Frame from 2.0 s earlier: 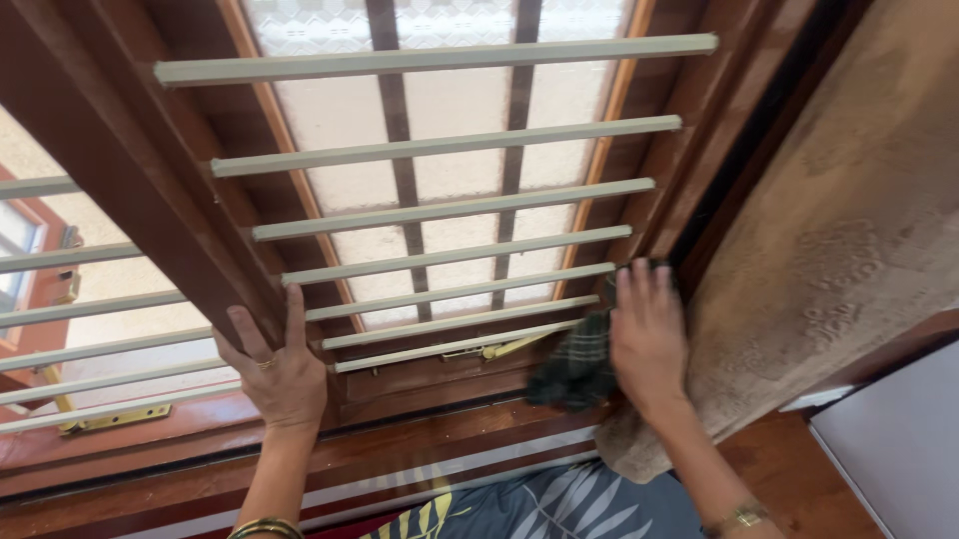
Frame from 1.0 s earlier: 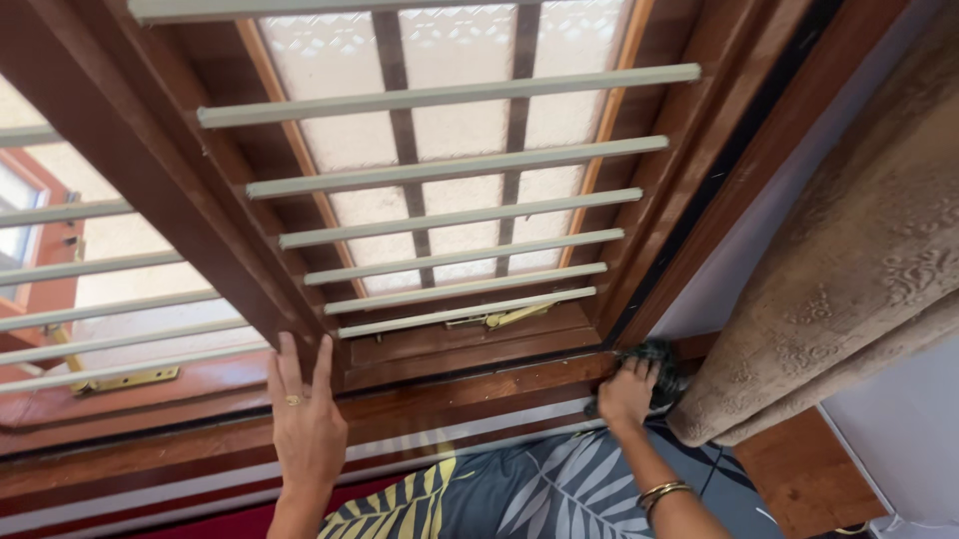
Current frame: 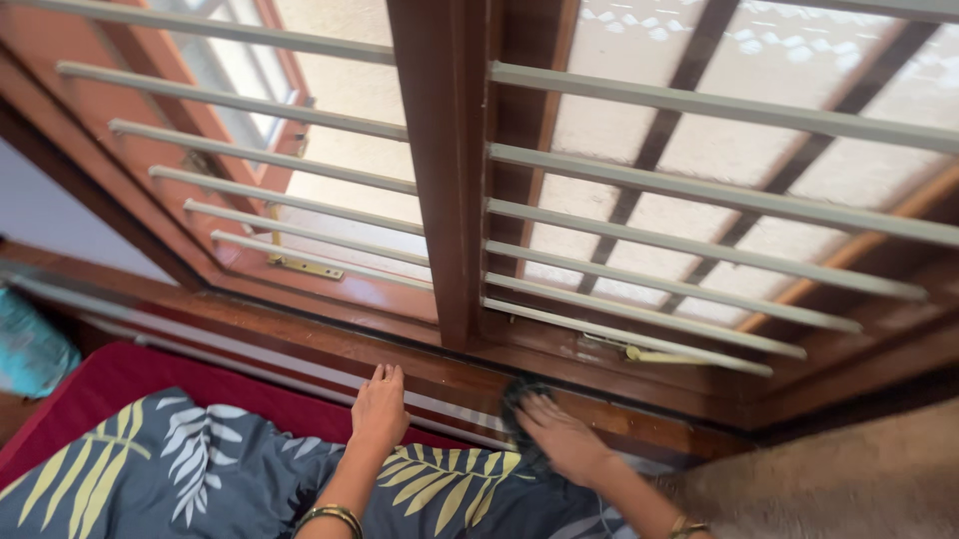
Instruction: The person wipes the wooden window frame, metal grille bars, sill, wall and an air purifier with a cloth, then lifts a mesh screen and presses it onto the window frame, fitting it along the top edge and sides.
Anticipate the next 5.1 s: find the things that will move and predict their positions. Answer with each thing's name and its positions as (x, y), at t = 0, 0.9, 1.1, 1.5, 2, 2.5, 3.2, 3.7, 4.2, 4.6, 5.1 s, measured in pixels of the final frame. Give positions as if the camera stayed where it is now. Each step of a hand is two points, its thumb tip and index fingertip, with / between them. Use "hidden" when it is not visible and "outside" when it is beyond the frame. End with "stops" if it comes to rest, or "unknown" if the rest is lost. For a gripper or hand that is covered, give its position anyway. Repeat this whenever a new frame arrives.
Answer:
dark green plaid cloth: (524, 416) (419, 392) (360, 371) (264, 331) (233, 320) (241, 316) (156, 303) (119, 314) (123, 298) (214, 304) (136, 304)
left hand: (402, 405)/(402, 352) (351, 370)/(352, 332) (287, 334)/(275, 310) (212, 305)/(173, 292) (183, 300)/(178, 284) (132, 301)/(66, 254) (126, 404)/(56, 372) (140, 413)/(91, 381) (133, 412)/(78, 378) (133, 411)/(78, 378) (134, 418)/(88, 386)
right hand: (553, 448)/(515, 406) (440, 395)/(404, 364) (390, 390)/(352, 357) (279, 356)/(254, 321) (246, 318)/(218, 285) (264, 315)/(220, 284) (162, 289)/(116, 253) (97, 295)/(51, 290) (138, 298)/(141, 274) (227, 296)/(202, 254) (134, 300)/(93, 258)

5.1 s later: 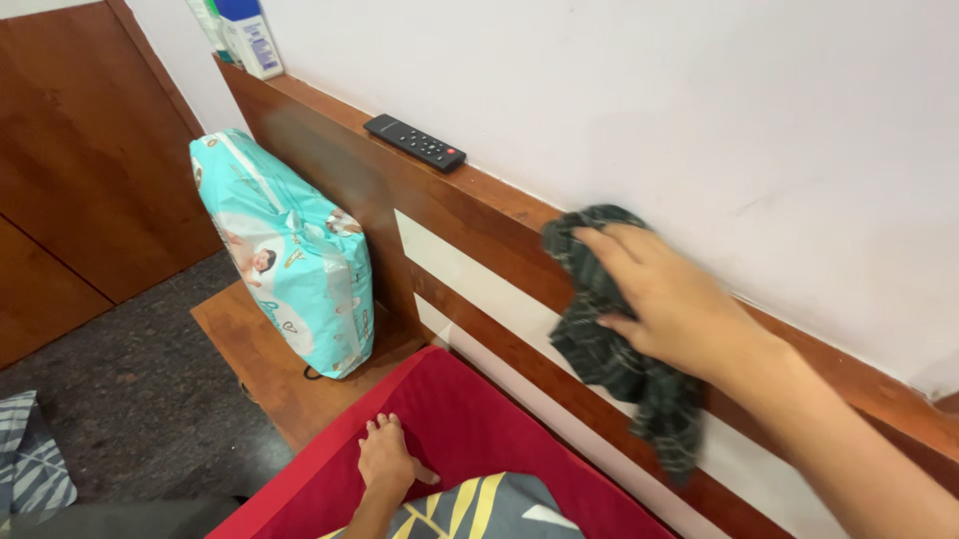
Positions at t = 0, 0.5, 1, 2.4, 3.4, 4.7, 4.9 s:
dark green plaid cloth: (614, 337) (579, 314) (575, 316) hidden hidden hidden hidden
left hand: (440, 489)/(389, 402) (501, 364)/(472, 363) (477, 449)/(418, 383) outside unknown
right hand: (601, 326)/(577, 228) (571, 312)/(542, 220) (568, 306)/(543, 216) unknown

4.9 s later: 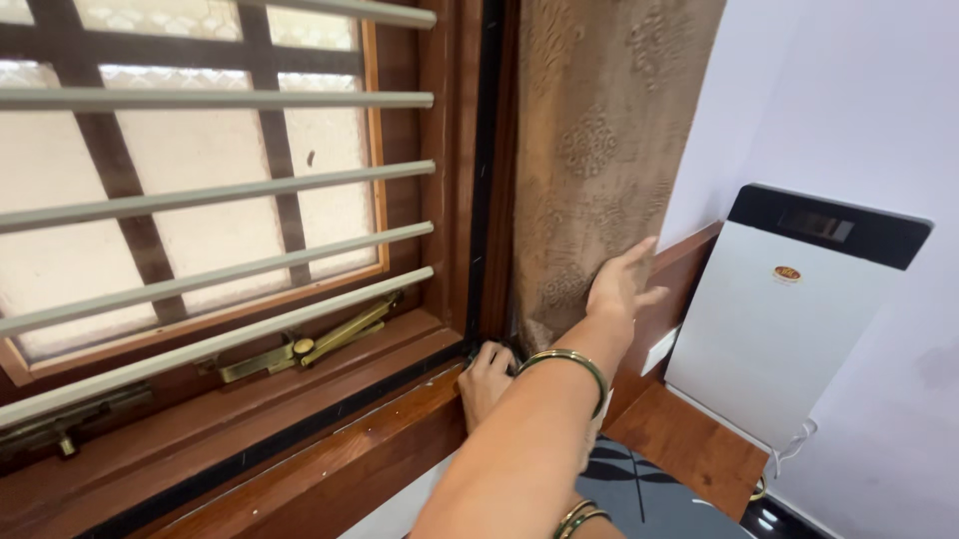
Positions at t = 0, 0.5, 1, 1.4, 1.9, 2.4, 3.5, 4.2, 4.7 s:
dark green plaid cloth: (512, 356) outside (550, 424) (532, 378) (577, 341) (628, 325) (667, 300) (690, 278) (704, 289)
brown patterned curtain: (602, 165) (457, 207) (418, 212) (423, 246) (432, 241) (432, 241) hidden hidden hidden
left hand: (608, 323)/(678, 292) (469, 445)/(495, 394) (495, 401)/(553, 373) (477, 396)/(472, 385) (555, 382)/(565, 346) (616, 278)/(634, 247) (633, 310)/(657, 271) (680, 301)/(687, 252) (680, 301)/(676, 253)
right hand: (466, 403)/(471, 371) (577, 518)/(585, 466) (463, 349)/(483, 310) (499, 334)/(517, 327) (534, 325)/(545, 312) (596, 295)/(603, 276) (658, 296)/(665, 286) (672, 285)/(683, 269) (722, 281)/(716, 280)

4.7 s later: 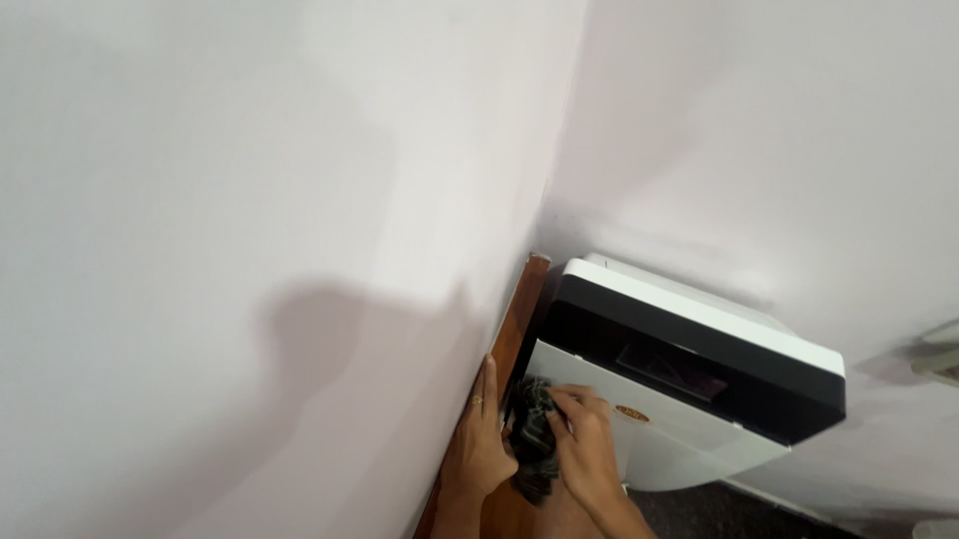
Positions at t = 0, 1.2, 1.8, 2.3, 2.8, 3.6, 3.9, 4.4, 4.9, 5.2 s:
dark green plaid cloth: (532, 431) (543, 288) (531, 403) (605, 312) (616, 332) (586, 320) (583, 327) (721, 390) (584, 333) (744, 391)
left hand: (504, 445)/(484, 354) (509, 452)/(491, 370) (506, 435)/(486, 352) (493, 439)/(495, 356) (496, 423)/(496, 359) (493, 427)/(497, 364) (504, 415)/(498, 362) (495, 423)/(500, 361) (494, 418)/(498, 365) (493, 416)/(497, 360)
right hand: (555, 412)/(546, 394) (543, 243)/(511, 264) (542, 395)/(529, 401) (557, 321)/(594, 288) (595, 334)/(642, 280) (536, 307)/(547, 259) (602, 262)/(620, 282) (739, 337)/(778, 317) (591, 365)/(551, 323) (721, 438)/(707, 395)

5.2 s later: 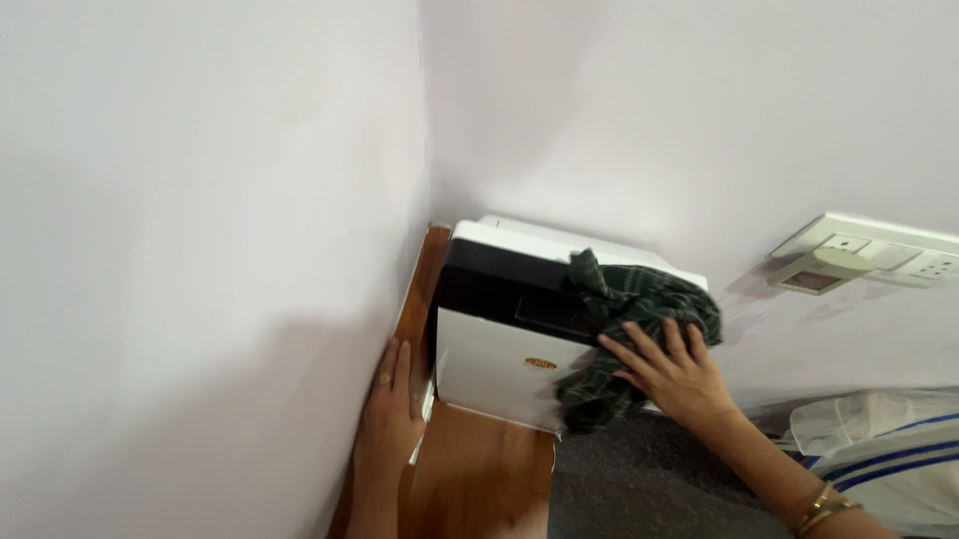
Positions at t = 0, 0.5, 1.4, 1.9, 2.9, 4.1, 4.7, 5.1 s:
dark green plaid cloth: (637, 326) (622, 451) outside outside hidden hidden hidden hidden
left hand: (408, 393)/(403, 337) (417, 376)/(439, 340) outside outside unknown
right hand: (623, 373)/(606, 336) (649, 467)/(645, 449) outside unknown

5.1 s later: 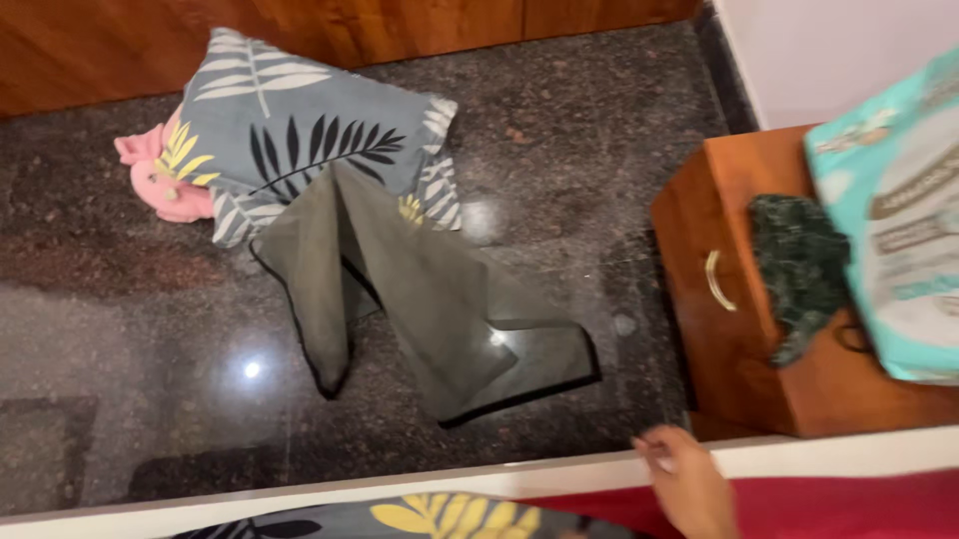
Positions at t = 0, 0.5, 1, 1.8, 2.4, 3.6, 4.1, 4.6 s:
grey mesh screen with black border: (412, 292) (412, 292) (416, 296) (122, 158) hidden hidden hidden hidden
left hand: (561, 510)/(557, 463) (437, 351)/(416, 333) (447, 328)/(440, 312) (31, 72)/outside unknown
right hand: (642, 444)/(652, 444) (521, 371)/(527, 354) (502, 396)/(514, 379) outside unknown

